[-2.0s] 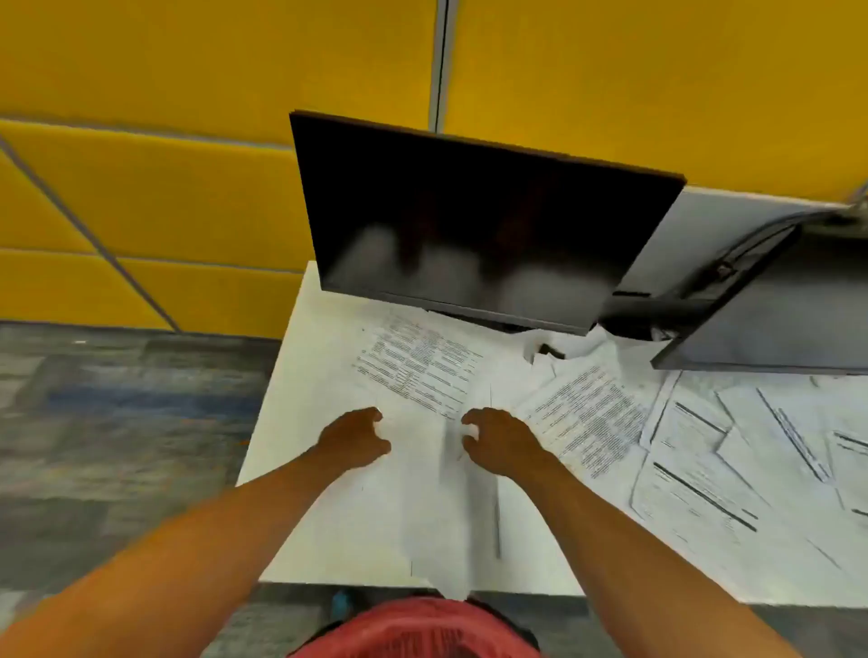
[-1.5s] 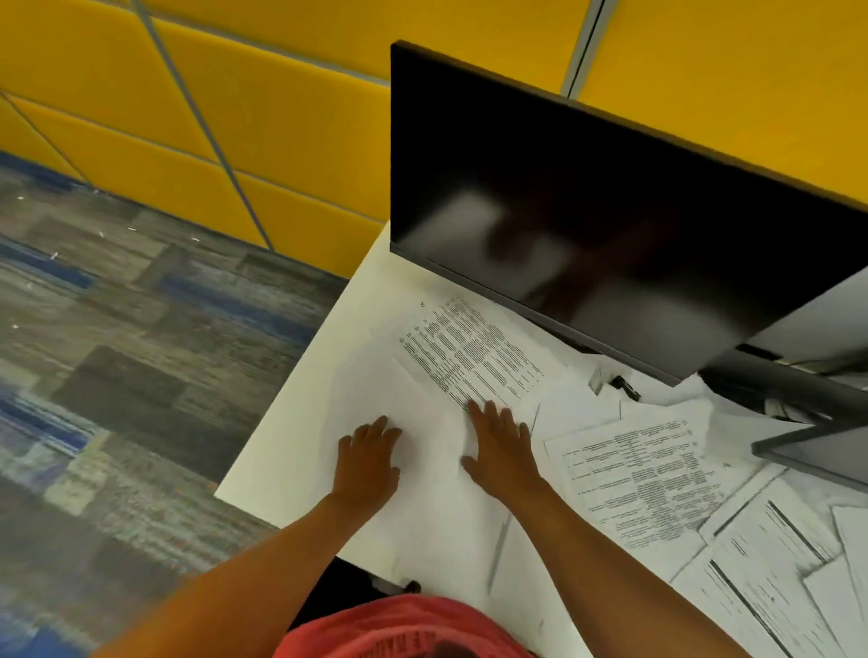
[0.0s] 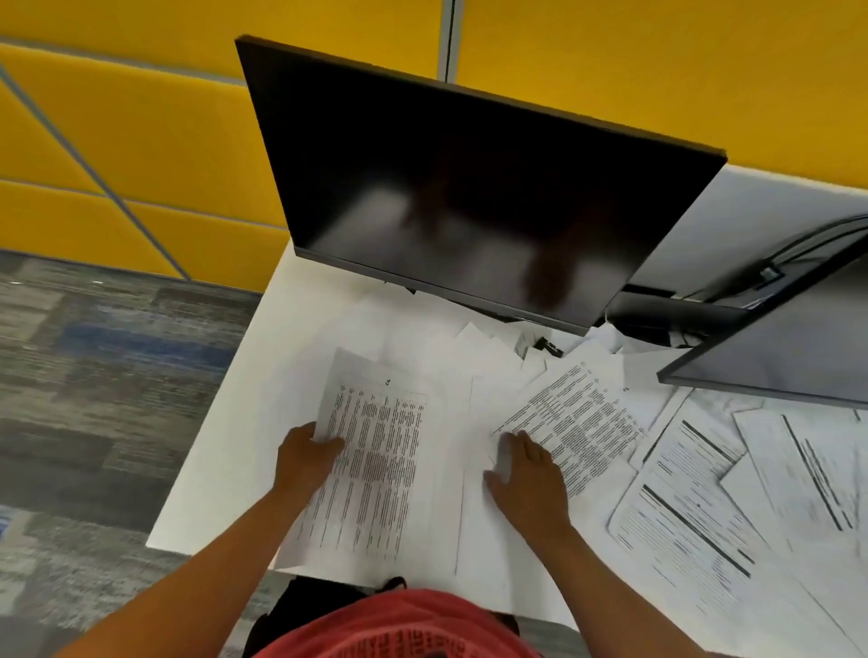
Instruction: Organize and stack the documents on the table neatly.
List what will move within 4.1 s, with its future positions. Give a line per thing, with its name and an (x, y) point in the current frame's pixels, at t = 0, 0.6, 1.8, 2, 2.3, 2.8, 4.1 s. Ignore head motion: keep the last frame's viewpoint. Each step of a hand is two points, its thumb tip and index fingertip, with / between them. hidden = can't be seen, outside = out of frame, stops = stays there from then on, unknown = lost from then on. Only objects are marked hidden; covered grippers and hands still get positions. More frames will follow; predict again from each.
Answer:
stack of papers with printed table: (369, 464) (403, 456) (497, 474) (473, 478) (435, 470) (372, 425) (354, 406)
left hand: (343, 438)/(342, 432) (374, 416)/(371, 427) (373, 437)/(360, 430) (376, 437)/(355, 412) (395, 413)/(373, 421) (351, 394)/(357, 373) (317, 407)/(327, 379)
right hand: (489, 476)/(509, 440) (380, 534)/(363, 514) (525, 472)/(529, 463) (505, 476)/(506, 461) (468, 469)/(465, 456) (458, 426)/(475, 394) (468, 417)/(459, 415)

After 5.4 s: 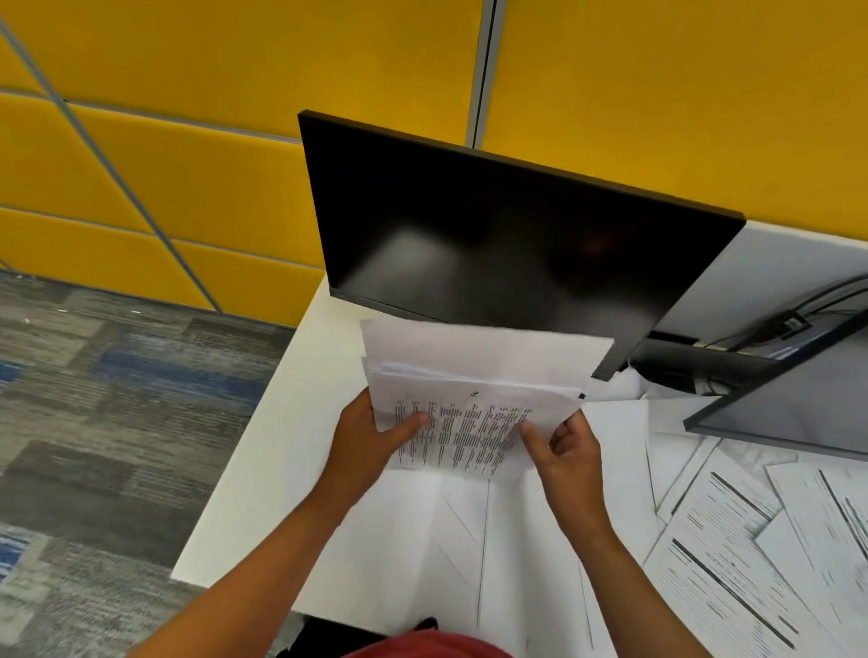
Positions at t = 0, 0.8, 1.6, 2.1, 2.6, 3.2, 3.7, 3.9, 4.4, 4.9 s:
stack of papers with printed table: (475, 407) (454, 438) (480, 446) (512, 491) (511, 501) (517, 485) (463, 498) (429, 512) (403, 483) (449, 492)
left hand: (424, 416)/(411, 383) (427, 446)/(415, 418) (436, 474)/(424, 451) (398, 449)/(379, 425) (423, 444)/(399, 430) (410, 413)/(393, 402) (346, 449)/(350, 470) (373, 476)/(366, 462) (365, 458)/(379, 430) (431, 431)/(428, 415)
right hand: (523, 428)/(532, 404) (509, 454)/(510, 437) (503, 470)/(508, 458) (545, 505)/(546, 484) (544, 520)/(544, 499) (551, 510)/(551, 492) (501, 519)/(497, 500) (467, 525)/(463, 504) (447, 488)/(446, 445) (482, 482)/(488, 457)

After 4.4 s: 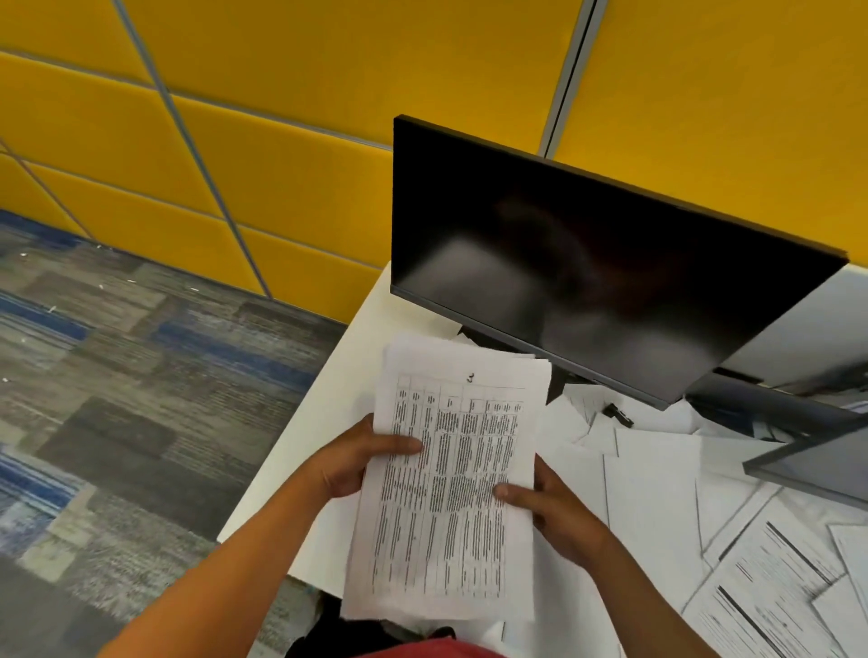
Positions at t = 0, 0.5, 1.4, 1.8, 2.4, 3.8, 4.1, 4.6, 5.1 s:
stack of papers with printed table: (450, 482) (492, 499) (507, 479) (476, 398) (514, 508) (585, 537) (587, 538) (571, 517) (538, 463)
left hand: (419, 451)/(432, 426) (481, 435)/(477, 420) (442, 385)/(448, 378) (452, 367)/(458, 341) (459, 449)/(456, 442) (480, 476)/(442, 442) (477, 479)/(457, 460) (361, 437)/(336, 421) (339, 460)/(343, 417)
right hand: (493, 493)/(493, 451) (527, 494)/(532, 470) (553, 509)/(553, 488) (510, 427)/(523, 402) (563, 511)/(557, 491) (639, 569)/(642, 553) (643, 571)/(645, 555) (620, 552)/(619, 534) (583, 486)/(572, 457)

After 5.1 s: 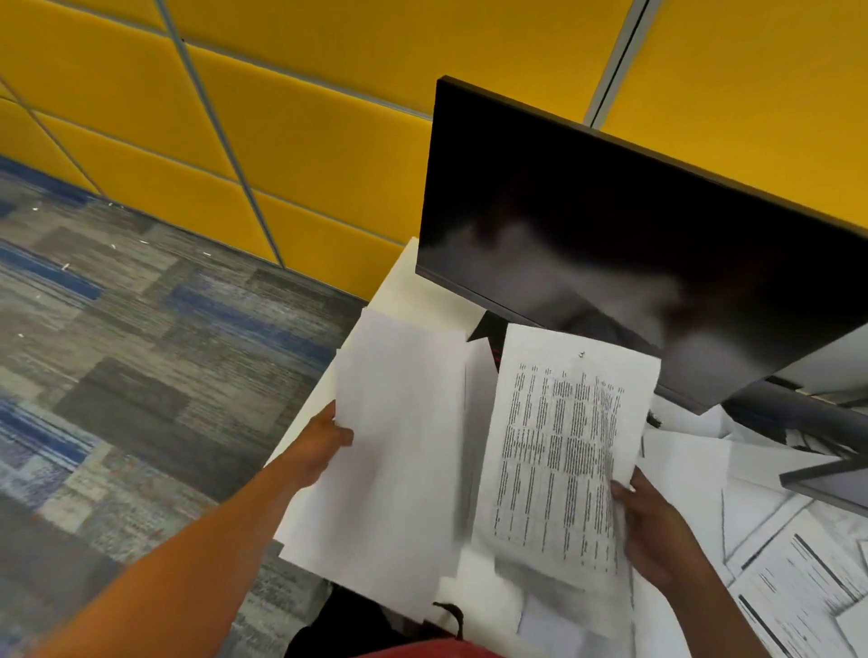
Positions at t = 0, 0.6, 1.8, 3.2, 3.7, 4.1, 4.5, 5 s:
stack of papers with printed table: (563, 461) (450, 478) (411, 494) (471, 465) (471, 365) (457, 388) (477, 380) (488, 393)
left hand: (357, 446)/(361, 401) (379, 427)/(384, 432) (379, 477)/(383, 453) (432, 449)/(436, 423) (433, 374)/(430, 344) (433, 377)/(419, 344) (441, 368)/(421, 336) (437, 380)/(429, 354)
right hand: (610, 490)/(598, 457) (508, 482)/(508, 458) (589, 410)/(600, 403) (526, 464)/(523, 445) (533, 412)/(538, 387) (523, 412)/(531, 392) (532, 419)/(542, 393) (534, 419)/(544, 395)

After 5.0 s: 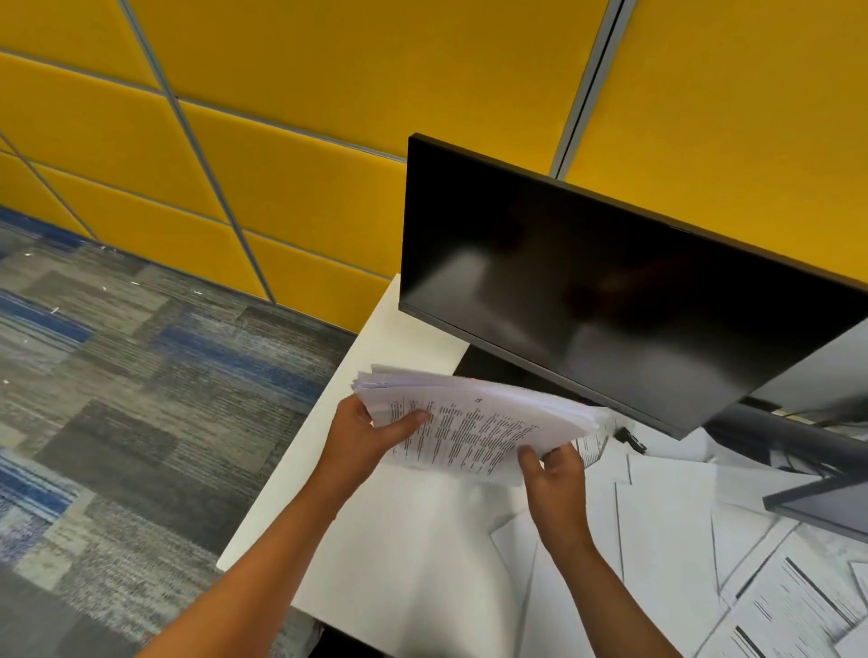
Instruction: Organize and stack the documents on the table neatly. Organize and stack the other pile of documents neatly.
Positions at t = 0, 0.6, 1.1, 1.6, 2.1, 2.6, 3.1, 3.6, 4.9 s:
stack of papers with printed table: (472, 427) (463, 443) (469, 439) (451, 430) (371, 457) (356, 479) (356, 471) stops
stack of blank white papers: hidden hidden hidden hidden (586, 578) (586, 578) (586, 578) (616, 589) (634, 600)
left hand: (419, 418)/(411, 392) (426, 456)/(415, 427) (433, 432)/(413, 403) (398, 426)/(401, 398) (323, 432)/(325, 413) (329, 436)/(330, 420) (492, 600)/(479, 569) (578, 591)/(545, 588) (541, 555)/(503, 504)
right hand: (518, 452)/(526, 427) (493, 481)/(498, 452) (505, 471)/(515, 443) (496, 464)/(499, 434) (413, 479)/(420, 454) (450, 562)/(451, 549) (588, 634)/(609, 611) (626, 631)/(653, 603) (686, 610)/(687, 591)

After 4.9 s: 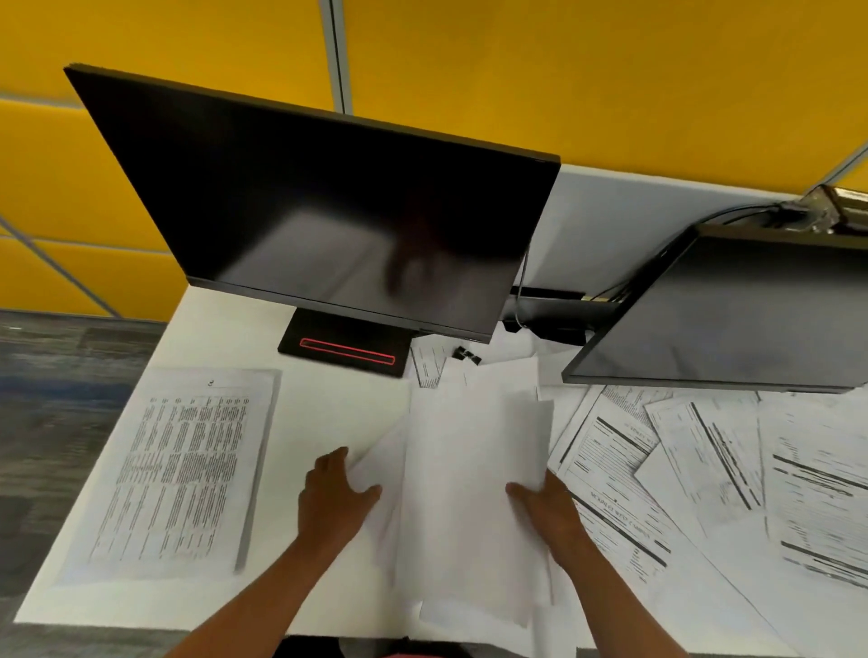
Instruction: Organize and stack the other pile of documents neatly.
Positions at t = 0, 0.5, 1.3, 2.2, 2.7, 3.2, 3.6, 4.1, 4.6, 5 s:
stack of blank white papers: (468, 495) (491, 497) (439, 476) (334, 485) (361, 321) (371, 414) (353, 417) (333, 477) (333, 458) (333, 458)
few loose blank white sheets: hidden hidden hidden (247, 353) (247, 353) (247, 353) (247, 353) (247, 353) (457, 415) (569, 428)
left hand: (381, 485)/(344, 450) (400, 469)/(369, 473) (304, 478)/(297, 460) (313, 468)/(316, 453) (257, 352)/(265, 321) (311, 407)/(307, 385) (302, 417)/(304, 396) (297, 455)/(265, 413) (397, 486)/(394, 473) (438, 471)/(435, 479)
right hand: (511, 488)/(515, 471) (539, 508)/(546, 488) (512, 484)/(514, 470) (379, 494)/(410, 487) (396, 392)/(393, 380) (403, 455)/(397, 449) (397, 460)/(393, 444) (405, 481)/(432, 464) (502, 510)/(507, 497) (473, 502)/(475, 528)

